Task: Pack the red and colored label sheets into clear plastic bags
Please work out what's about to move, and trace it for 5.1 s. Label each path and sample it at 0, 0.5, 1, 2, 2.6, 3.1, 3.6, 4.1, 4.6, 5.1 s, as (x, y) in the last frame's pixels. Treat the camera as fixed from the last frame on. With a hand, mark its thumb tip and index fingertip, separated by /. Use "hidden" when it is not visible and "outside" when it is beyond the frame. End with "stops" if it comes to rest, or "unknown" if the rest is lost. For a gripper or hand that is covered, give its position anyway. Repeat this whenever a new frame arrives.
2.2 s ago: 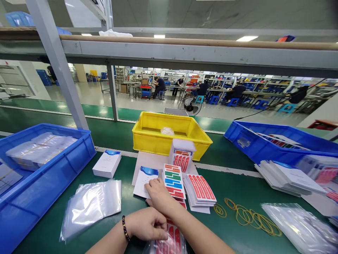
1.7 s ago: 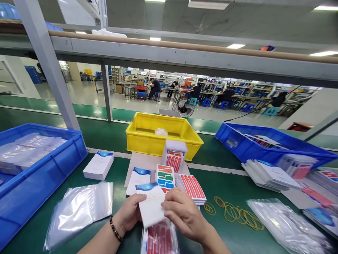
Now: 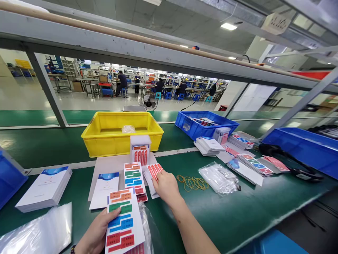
multicolored label sheet: (120, 220) (121, 220) (120, 217) (110, 208) (110, 206) (110, 207) (114, 199) (120, 208) (117, 199) hidden
red label sheet: (156, 172) (156, 171) (142, 181) (125, 216) (125, 218) (125, 218) (124, 223) (119, 243) (119, 229) (137, 185)
clear plastic bag: (148, 231) (148, 231) (148, 231) (148, 231) (148, 231) (148, 231) (148, 231) (148, 231) (148, 231) (130, 243)
red label sheet: hidden hidden hidden hidden hidden hidden (136, 200) (129, 181) (122, 174) (122, 174)
left hand: (123, 206)/(124, 209) (124, 208)/(123, 208) (119, 200)/(126, 203) (122, 210)/(129, 206) (122, 209)/(128, 205) (122, 209)/(128, 204) (123, 211)/(130, 209) (123, 227)/(132, 218) (121, 215)/(129, 209) (127, 228)/(126, 235)
right hand: (155, 177)/(158, 180) (158, 179)/(158, 182) (152, 188)/(144, 182) (136, 196)/(134, 192) (133, 202)/(128, 202) (133, 201)/(130, 207) (144, 187)/(145, 177) (137, 171)/(137, 161) (135, 194)/(135, 196) (149, 179)/(149, 174)

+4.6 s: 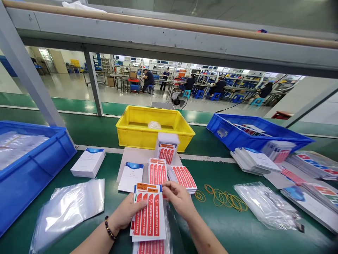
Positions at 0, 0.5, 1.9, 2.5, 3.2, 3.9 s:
red label sheet: (147, 214) (164, 180) (160, 190) (155, 199) (151, 236) (153, 239)
clear plastic bag: (153, 246) (155, 230) (155, 233) (155, 237) (152, 230) (154, 233)
left hand: (149, 203)/(154, 200) (152, 216)/(150, 222) (144, 198)/(149, 199) (149, 199)/(149, 205) (149, 198)/(145, 200) (152, 203)/(149, 208)
right hand: (162, 188)/(161, 190) (177, 178)/(176, 173) (171, 183)/(171, 173) (164, 188)/(163, 178) (157, 201)/(154, 195) (154, 203)/(154, 209)

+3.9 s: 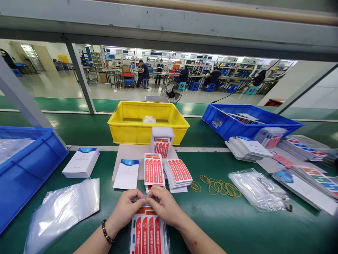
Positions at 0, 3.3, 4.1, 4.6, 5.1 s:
white booklet with blue top: (127, 174) (127, 174) (125, 175) (129, 180) (140, 205)
clear plastic bag: hidden (144, 215) (150, 223) (163, 221) (163, 221)
left hand: (147, 199)/(144, 204) (142, 206)/(143, 203) (147, 227)/(150, 231) (120, 184)/(145, 194) (137, 199)/(146, 194)
right hand: (149, 198)/(149, 204) (149, 202)/(151, 211) (127, 195)/(126, 179) (140, 180)/(135, 179) (158, 166)/(157, 160)

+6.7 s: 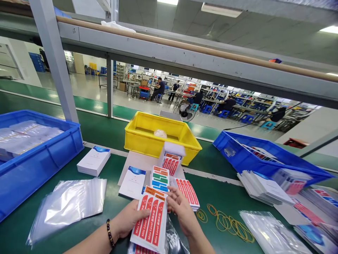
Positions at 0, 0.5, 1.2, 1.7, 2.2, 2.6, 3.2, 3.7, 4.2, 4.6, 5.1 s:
red label sheet: (149, 219) (162, 193) (149, 237) (152, 243) (151, 242) (150, 241) (148, 243) (145, 246) (147, 244) (144, 246) (144, 244)
multicolored label sheet: (155, 192) (176, 178) hidden hidden hidden hidden hidden hidden hidden hidden hidden
clear plastic bag: (173, 241) (149, 238) (150, 233) (151, 236) (150, 236) (149, 235) (148, 237) (146, 240) (147, 236) (144, 238) (142, 237)
left hand: (153, 213)/(158, 211) (152, 223)/(150, 232) (151, 208)/(148, 213) (153, 208)/(146, 210) (150, 208)/(147, 210) (148, 203)/(144, 208) (151, 209)/(146, 212) (152, 214)/(150, 216) (146, 198)/(147, 196) (141, 192)/(144, 192) (141, 194)/(144, 191)
right hand: (165, 198)/(166, 190) (178, 188)/(178, 186) (162, 205)/(159, 204) (158, 213)/(155, 202) (157, 208)/(158, 211) (158, 209)/(160, 208) (158, 207)/(160, 213) (154, 212)/(156, 218) (159, 206)/(158, 208) (146, 233)/(145, 232) (151, 238)/(151, 240)

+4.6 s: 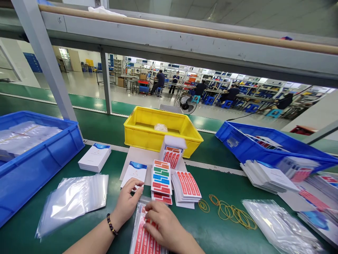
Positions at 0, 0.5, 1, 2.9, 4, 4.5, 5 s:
white booklet with blue top: (134, 173) (134, 173) (134, 173) (134, 173) (134, 173) (133, 175) (149, 201)
clear plastic bag: (74, 201) (74, 201) (81, 199) (151, 214) (157, 225) (153, 233) (170, 240)
left hand: (142, 186)/(144, 186) (141, 188)/(144, 185) (88, 196)/(81, 207) (148, 209)/(147, 214) (151, 224)/(148, 223) (154, 232)/(147, 232) (143, 190)/(151, 190)
right hand: (148, 224)/(147, 223) (153, 229)/(153, 231) (152, 212)/(154, 219) unknown

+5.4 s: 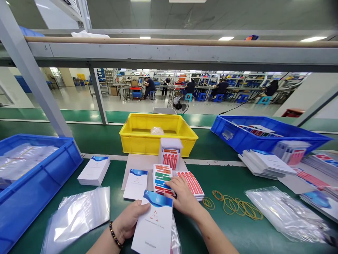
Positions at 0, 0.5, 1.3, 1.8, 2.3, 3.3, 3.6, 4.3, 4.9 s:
multicolored label sheet: (163, 179) (153, 211) (153, 216) (154, 217) (155, 188) hidden hidden hidden hidden
red label sheet: (191, 182) (191, 182) (186, 177) (162, 195) (155, 213) (170, 182) (164, 187) (165, 197) (165, 201)
clear plastic bag: (175, 238) (175, 238) (175, 238) (175, 238) (175, 238) (160, 239) (161, 241) (161, 244) (160, 246)
left hand: (153, 206)/(162, 207) (148, 191)/(160, 198) (152, 197)/(157, 201) (148, 193)/(156, 198) (156, 202)/(160, 201) (151, 212)/(152, 208) (155, 224)/(161, 226) (158, 213)/(156, 217) (157, 213)/(157, 216)
right hand: (167, 192)/(165, 186) (173, 209)/(166, 207) (189, 184)/(190, 189) (170, 203)/(163, 197) (163, 207)/(159, 202) (180, 182)/(181, 179) (176, 183)/(178, 181) (174, 188)/(175, 186) (173, 189)/(174, 188)

